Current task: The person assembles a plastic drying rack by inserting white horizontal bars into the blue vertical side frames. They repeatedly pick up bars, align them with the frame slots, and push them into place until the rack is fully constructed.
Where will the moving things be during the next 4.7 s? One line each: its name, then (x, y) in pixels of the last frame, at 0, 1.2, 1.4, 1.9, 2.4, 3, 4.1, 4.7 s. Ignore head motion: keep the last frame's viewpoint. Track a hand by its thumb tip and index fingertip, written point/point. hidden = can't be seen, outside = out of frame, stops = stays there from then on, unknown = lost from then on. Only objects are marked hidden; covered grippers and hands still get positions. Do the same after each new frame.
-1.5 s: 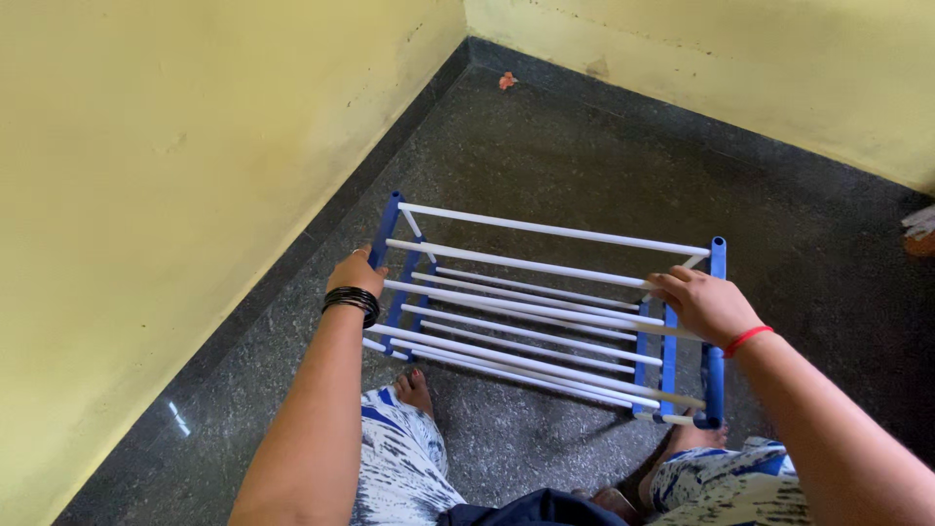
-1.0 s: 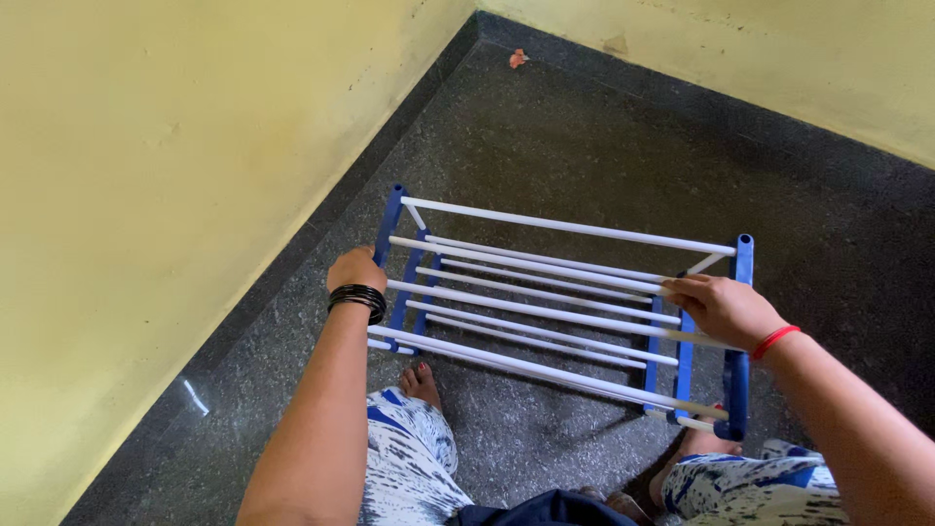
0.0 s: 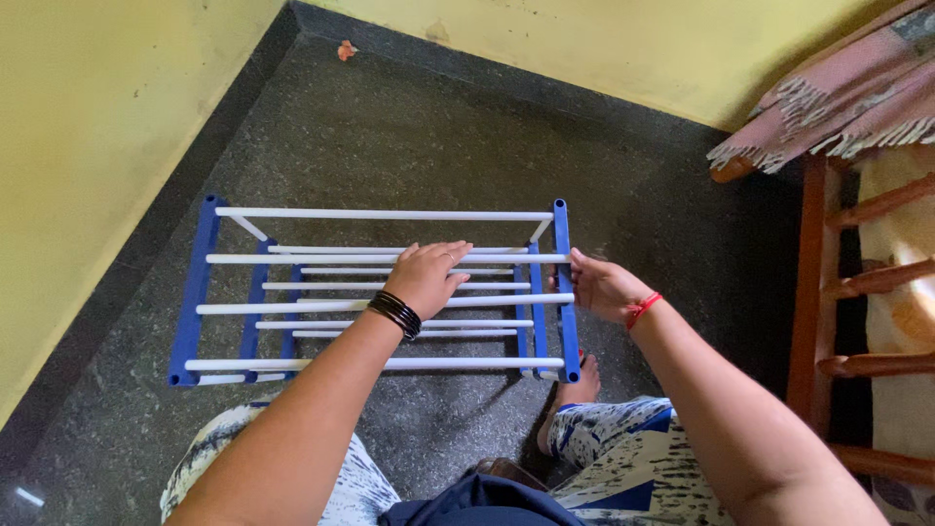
left hand: (465, 277)/(469, 248) (461, 270)/(472, 263) (461, 268)/(471, 263) (459, 269)/(469, 265) (460, 271)/(468, 264) (445, 258)/(444, 227) (478, 306)/(488, 294) (523, 363)/(533, 341)
right hand: (574, 249)/(555, 264) (568, 263)/(563, 272) (570, 263)/(561, 272) (568, 269)/(560, 272) (568, 258)/(553, 269) (561, 248)/(552, 244) (569, 290)/(550, 304) (562, 362)/(577, 328)

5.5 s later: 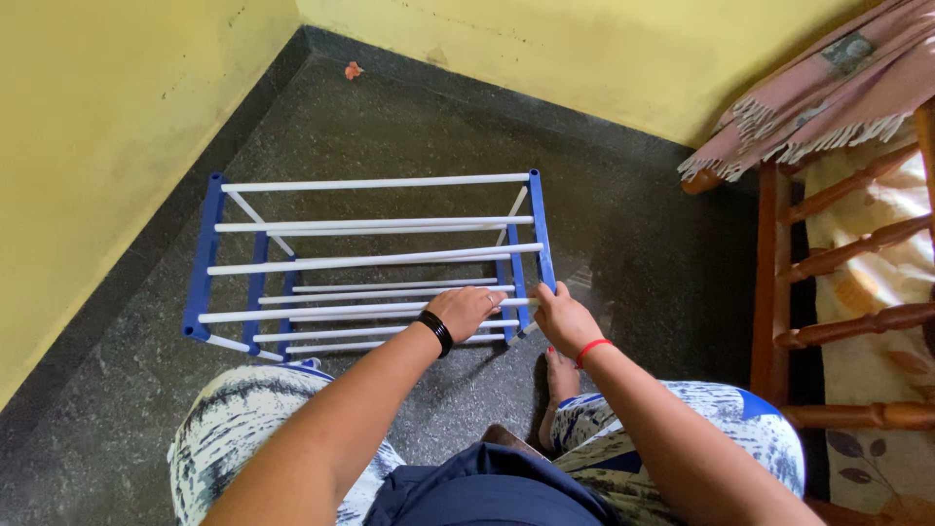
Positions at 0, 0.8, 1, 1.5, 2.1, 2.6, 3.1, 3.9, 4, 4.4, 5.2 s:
blue and white plastic rack: (380, 263) (375, 271) (370, 267) (372, 267) (370, 270) (370, 269) (370, 268) (363, 275) (361, 276) (359, 284) (356, 289)
left hand: (496, 310)/(501, 299) (444, 272)/(479, 265) (448, 273)/(477, 267) (446, 271)/(479, 262) (441, 262)/(476, 251) (442, 269)/(475, 262) (444, 270)/(476, 263) (449, 245)/(447, 219) (449, 247)/(448, 223) (450, 250)/(457, 244) (446, 255)/(453, 249)
right hand: (537, 311)/(534, 294) (545, 276)/(539, 260) (540, 276)/(534, 258) (535, 278)/(528, 258) (534, 280)/(529, 259) (531, 278)/(526, 256) (528, 281)/(526, 257) (524, 249)/(536, 238) (520, 245)/(524, 238) (513, 251)/(512, 250) (513, 252)/(521, 231)

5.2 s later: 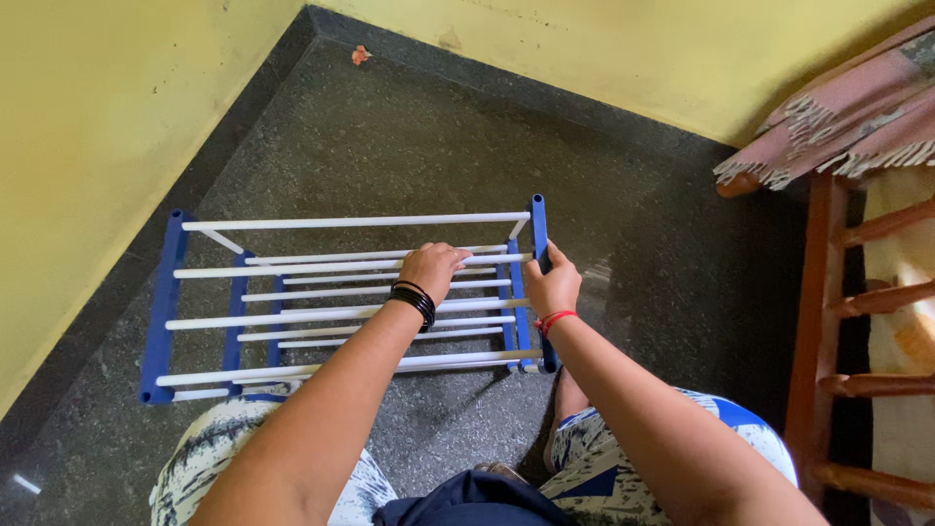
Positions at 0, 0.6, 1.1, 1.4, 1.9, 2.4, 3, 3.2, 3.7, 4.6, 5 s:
blue and white plastic rack: (361, 300) (360, 299) (359, 298) (357, 303) (359, 303) (359, 302) (360, 301) (365, 306) (353, 319) stops
left hand: (459, 262)/(467, 255) (459, 264)/(465, 258) (456, 264)/(463, 257) (457, 263)/(463, 255) (459, 261)/(465, 254) (459, 264)/(466, 257) (462, 264)/(471, 256) (466, 269)/(472, 261) (454, 237)/(458, 226) (449, 227)/(455, 225) (453, 230)/(457, 227)
right hand: (533, 263)/(543, 238) (528, 260)/(539, 259) (528, 259)/(528, 273) (526, 264)/(526, 271) (525, 260)/(525, 266) (527, 262)/(526, 254) (543, 244)/(522, 250) (544, 247)/(526, 256) (530, 245)/(540, 221) (521, 244)/(529, 219) (522, 233)/(522, 224)

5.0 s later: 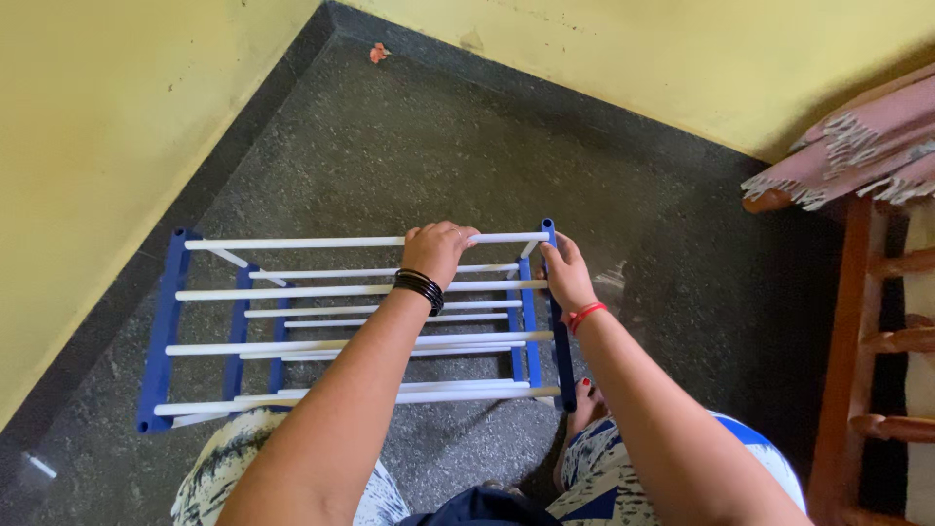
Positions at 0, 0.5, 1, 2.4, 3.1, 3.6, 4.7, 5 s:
left hand: (472, 239)/(475, 236) (471, 239)/(476, 237) (469, 241)/(477, 241) (478, 247)/(481, 243) (476, 247)/(479, 243) (477, 253)/(481, 249) (475, 252)/(482, 248) (482, 256)/(491, 230)
right hand: (543, 243)/(543, 232) (544, 246)/(569, 212) (545, 247)/(555, 219) (557, 235)/(544, 232) (558, 231)/(547, 240) (562, 227)/(542, 224) (550, 231)/(535, 234) (555, 229)/(550, 227)

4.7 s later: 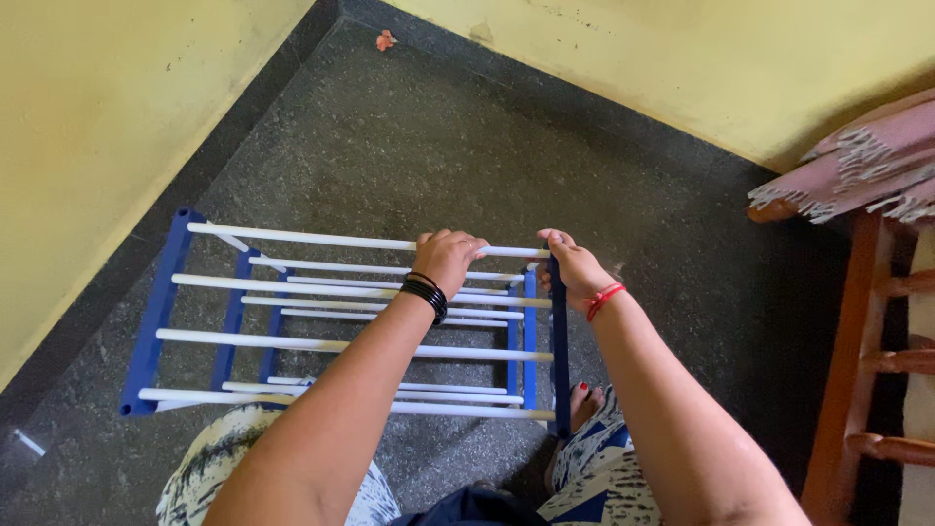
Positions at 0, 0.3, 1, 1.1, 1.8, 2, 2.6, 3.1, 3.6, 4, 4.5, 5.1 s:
blue and white plastic rack: (359, 324) (360, 312) (372, 292) (372, 284) (373, 276) (373, 275) (424, 276) (431, 285) (425, 276) (422, 275) (422, 260) (427, 256)
left hand: (477, 251)/(485, 248) (485, 256)/(494, 230) (487, 321)/(485, 309) (488, 312)/(486, 303) (519, 347)/(502, 337) (523, 348)/(502, 340) (243, 242)/(198, 238) (238, 264)/(221, 244) (225, 244)/(210, 223) (216, 230)/(215, 214) (202, 254)/(198, 254) (240, 264)/(216, 251)
right hand: (554, 234)/(538, 235) (559, 232)/(554, 230) (564, 325)/(562, 295) (563, 319)/(562, 289) (575, 288)/(562, 261) (574, 288)/(562, 260) (624, 271)/(619, 253) (604, 256)/(605, 228) (628, 217)/(621, 197) (606, 209)/(605, 187) (651, 229)/(639, 223) (603, 250)/(606, 230)

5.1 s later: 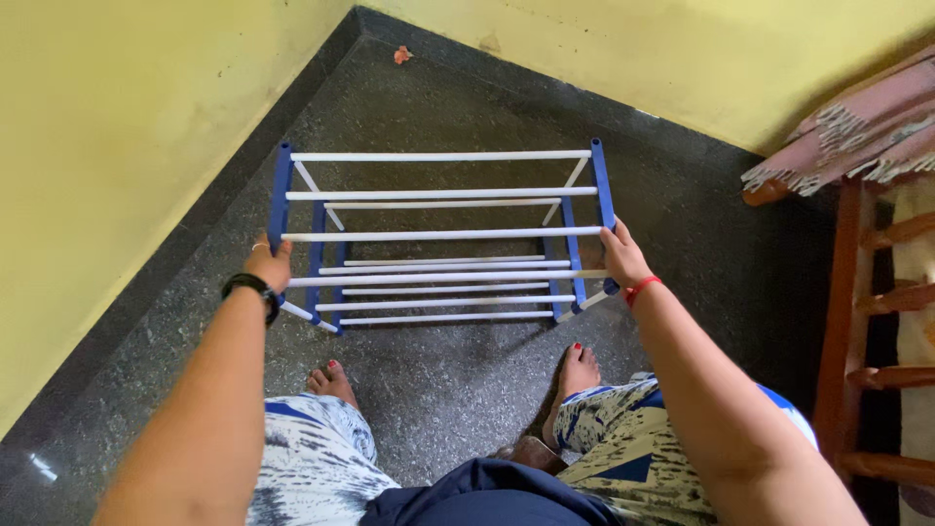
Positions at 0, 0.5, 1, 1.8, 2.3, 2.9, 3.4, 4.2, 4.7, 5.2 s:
blue and white plastic rack: (446, 241) (445, 248) (451, 249) (456, 249) (455, 238) (478, 103) (494, 108) (478, 228) (491, 162) (478, 107)
left hand: (286, 244)/(265, 236) (289, 244)/(262, 216) (301, 199)/(271, 197) (269, 232)/(240, 227) (299, 248)/(283, 257) (252, 207)/(256, 184) (271, 218)/(257, 179) (229, 178)/(258, 182) (263, 208)/(301, 241) (224, 232)/(279, 216)
right hand: (602, 226)/(604, 212) (591, 219)/(609, 195) (593, 178)/(604, 169) (612, 200)/(634, 176) (604, 237)/(608, 245) (708, 184)/(702, 166) (696, 220)/(711, 199) (706, 191)/(672, 177) (775, 142)/(751, 127) (673, 328)/(762, 251)

